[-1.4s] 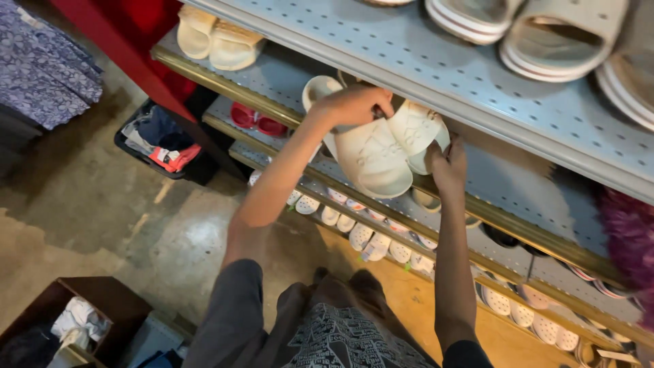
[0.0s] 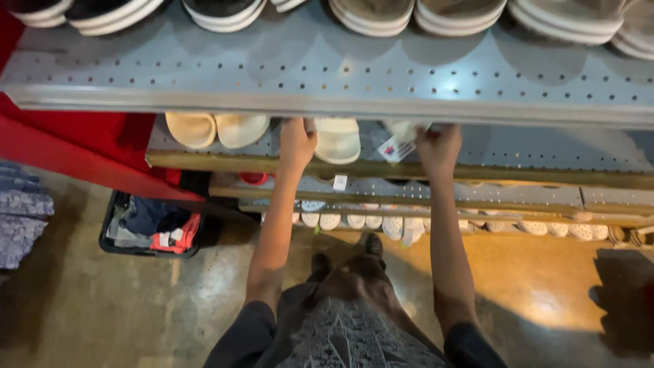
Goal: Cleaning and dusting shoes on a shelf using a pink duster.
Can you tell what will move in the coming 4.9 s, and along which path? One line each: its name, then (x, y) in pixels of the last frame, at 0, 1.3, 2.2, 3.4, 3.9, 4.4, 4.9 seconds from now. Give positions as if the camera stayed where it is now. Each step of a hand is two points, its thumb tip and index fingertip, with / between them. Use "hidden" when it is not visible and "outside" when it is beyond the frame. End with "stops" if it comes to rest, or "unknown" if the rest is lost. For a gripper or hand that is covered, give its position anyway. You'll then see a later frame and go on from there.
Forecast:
cream slide sandal: (337, 139) (320, 141) (320, 136) (324, 148) (327, 138) (317, 144) (296, 146)
cream slide sandal with tag: (405, 133) hidden hidden (370, 144) (367, 141) (366, 142) (356, 135)
left hand: (315, 126)/(308, 107) (302, 136)/(293, 112) (298, 133)/(294, 115) (354, 154)/(298, 124) (349, 132)/(309, 106) (338, 138)/(309, 120) (342, 151)/(335, 152)
right hand: (414, 128)/(441, 110) (397, 125)/(404, 118) (433, 115)/(439, 112) (390, 121)/(396, 111) (394, 123)/(398, 110) (394, 124)/(400, 108) (387, 117)/(391, 105)

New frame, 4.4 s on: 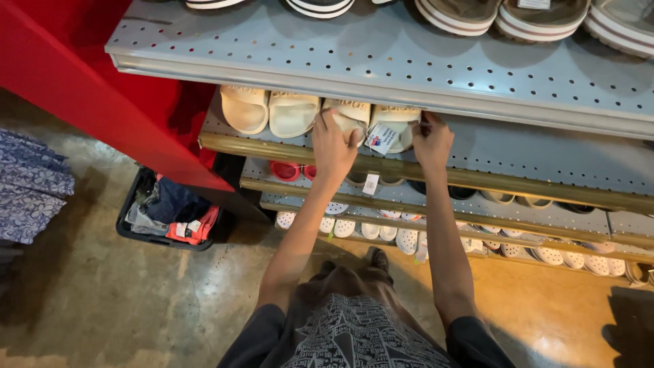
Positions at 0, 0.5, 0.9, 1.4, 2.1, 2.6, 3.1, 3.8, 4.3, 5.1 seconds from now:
cream slide sandal: (348, 119) (329, 116) (326, 110) (325, 110) (339, 143) (339, 143) hidden hidden hidden hidden
cream slide sandal with tag: (394, 128) (382, 122) (381, 118) (382, 119) (397, 149) (397, 149) hidden hidden hidden hidden
left hand: (357, 130)/(330, 108) (360, 142)/(353, 143) (360, 138)/(351, 138) (360, 141)/(353, 141) (370, 242)/(366, 219) (368, 305)/(373, 281) (441, 354)/(460, 342) (588, 346)/(594, 340) outside outside
right hand: (415, 123)/(422, 108) (408, 116)/(413, 105) (406, 113)/(412, 104) (411, 112)/(418, 104) (398, 253)/(399, 248) (411, 299)/(411, 290) (460, 359)/(463, 355) (600, 353)/(602, 352) outside outside

